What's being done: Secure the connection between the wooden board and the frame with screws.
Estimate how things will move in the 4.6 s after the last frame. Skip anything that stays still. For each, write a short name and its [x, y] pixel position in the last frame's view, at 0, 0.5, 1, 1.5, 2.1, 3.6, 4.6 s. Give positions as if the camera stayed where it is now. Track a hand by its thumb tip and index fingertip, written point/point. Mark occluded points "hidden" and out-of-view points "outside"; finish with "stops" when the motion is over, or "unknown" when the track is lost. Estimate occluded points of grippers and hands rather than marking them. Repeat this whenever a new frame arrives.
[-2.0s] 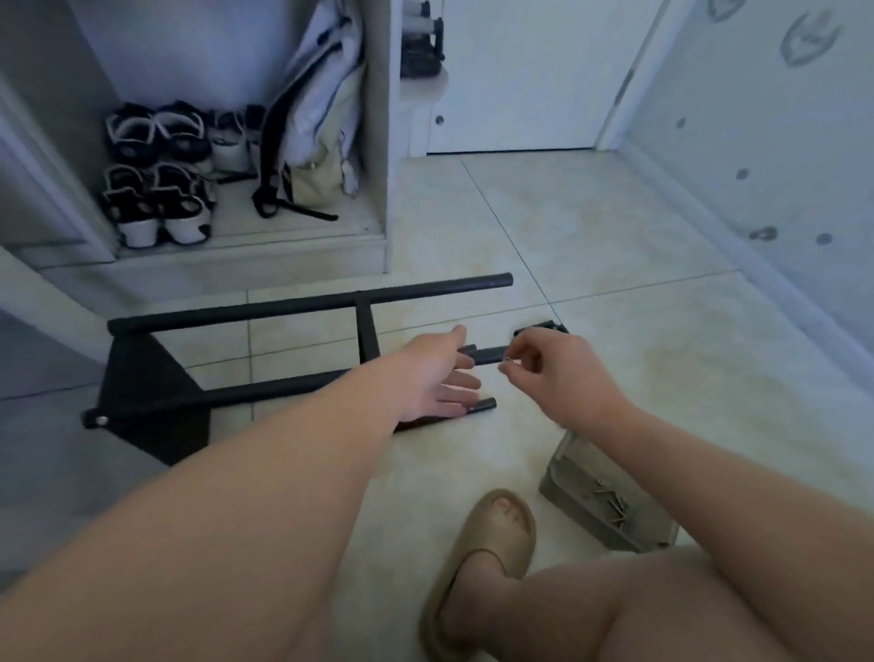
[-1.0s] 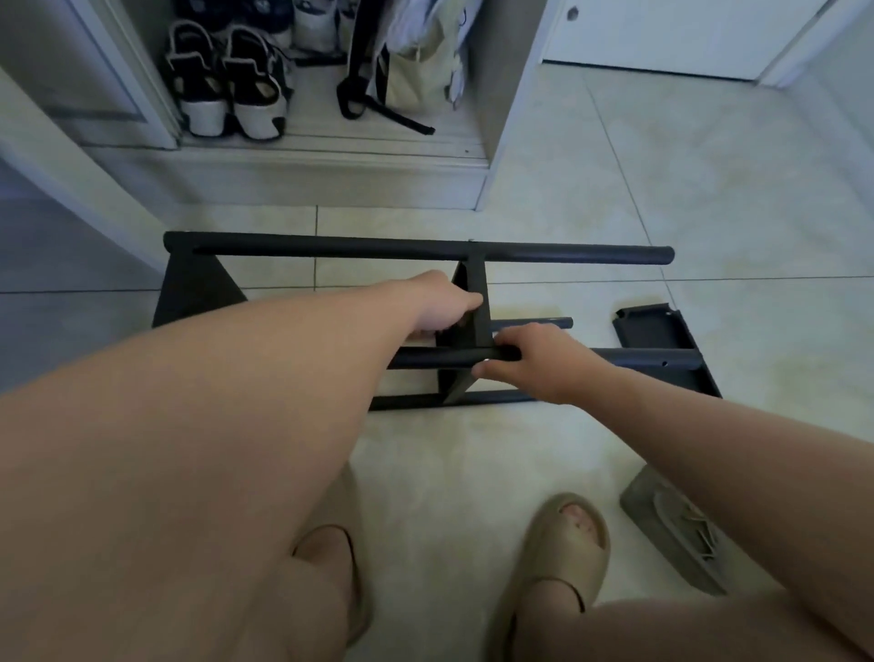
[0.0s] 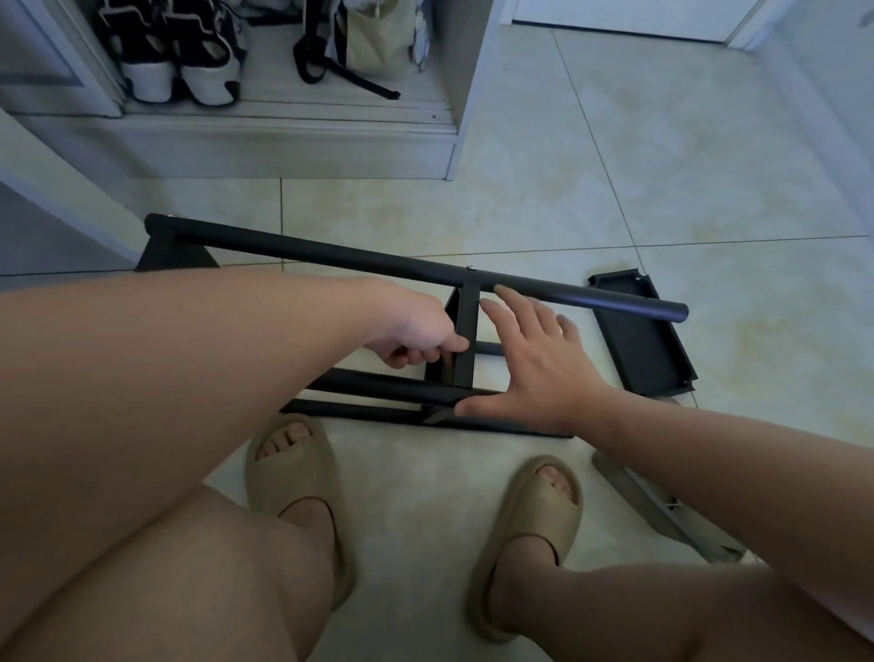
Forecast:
left hand: [460, 344]/[447, 362] [463, 344]/[449, 358] [412, 357]/[442, 370] [433, 360]/[442, 364] [435, 359]/[439, 364] [453, 375]/[461, 377] [455, 378]/[458, 385]
right hand: [453, 408]/[484, 305] [449, 402]/[462, 283] stops

